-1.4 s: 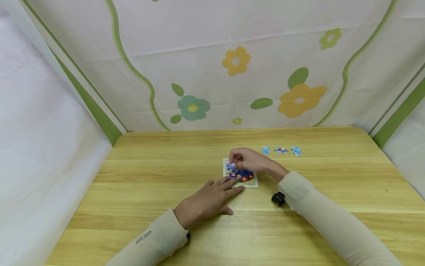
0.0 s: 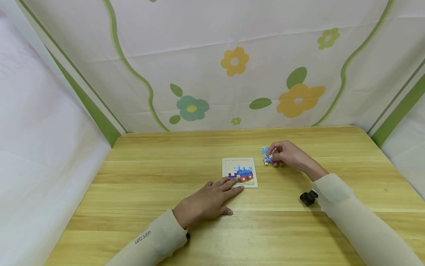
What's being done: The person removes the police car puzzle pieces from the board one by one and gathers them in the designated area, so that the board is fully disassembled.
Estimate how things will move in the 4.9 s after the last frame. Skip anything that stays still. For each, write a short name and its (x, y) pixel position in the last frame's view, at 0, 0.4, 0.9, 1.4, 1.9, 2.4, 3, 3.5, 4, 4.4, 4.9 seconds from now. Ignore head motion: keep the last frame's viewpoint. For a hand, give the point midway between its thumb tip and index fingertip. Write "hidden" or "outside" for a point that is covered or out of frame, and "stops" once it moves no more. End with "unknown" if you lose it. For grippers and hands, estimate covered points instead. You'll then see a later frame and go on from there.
right hand: (271, 158) (270, 160) (269, 160) (270, 160) (271, 161) (260, 160) (247, 165) (241, 168) stops

